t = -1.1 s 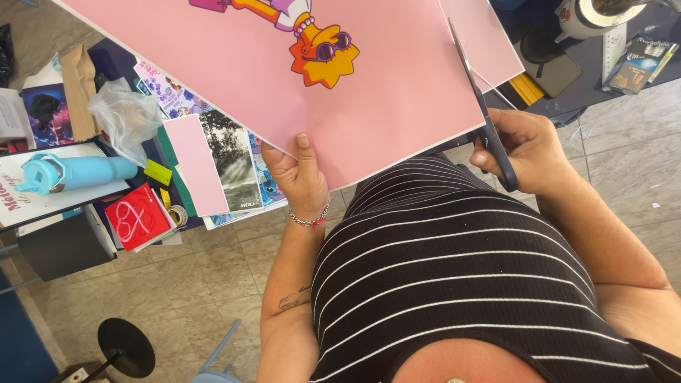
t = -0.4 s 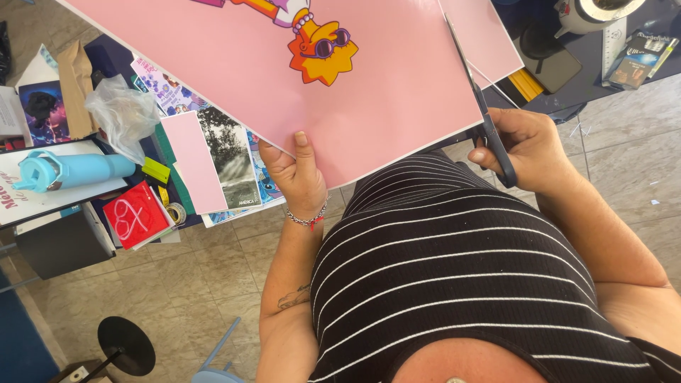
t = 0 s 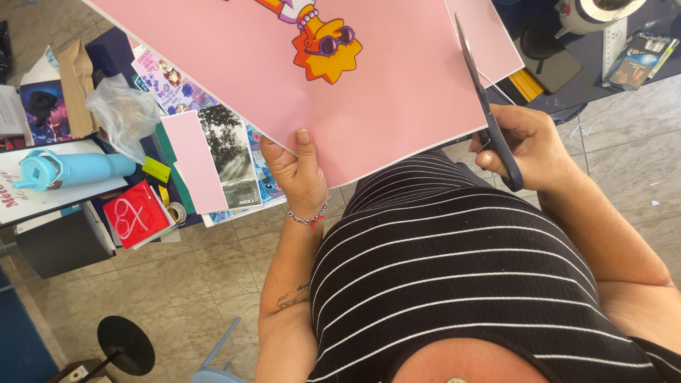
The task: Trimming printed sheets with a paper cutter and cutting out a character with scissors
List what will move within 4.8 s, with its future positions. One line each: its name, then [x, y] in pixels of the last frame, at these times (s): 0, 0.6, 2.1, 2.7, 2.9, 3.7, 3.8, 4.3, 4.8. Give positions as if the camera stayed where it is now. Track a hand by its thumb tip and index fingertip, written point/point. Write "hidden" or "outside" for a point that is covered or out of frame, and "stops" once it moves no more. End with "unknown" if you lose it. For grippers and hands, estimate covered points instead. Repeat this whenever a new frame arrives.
pink Lisa Simpson printed sheet: [309, 55] [306, 53] [300, 53] [297, 54] [301, 54] [304, 48] [304, 46] [320, 29] [340, 29]
black-handled scissors: [488, 113] [487, 105] [484, 105] [482, 104] [483, 106] [484, 98] [483, 97] [538, 15] outside
left hand: [302, 134]/[275, 115] [302, 133]/[273, 115] [301, 131]/[275, 113] [300, 131]/[273, 114] [301, 132]/[276, 114] [302, 131]/[277, 112] [303, 131]/[278, 112] [308, 131]/[286, 110] [317, 137]/[312, 137]
right hand: [480, 160]/[470, 130] [479, 152]/[468, 127] [476, 150]/[468, 130] [473, 150]/[471, 136] [476, 152]/[465, 118] [477, 145]/[472, 124] [477, 147]/[469, 111] [475, 92]/[491, 43] [484, 17]/outside

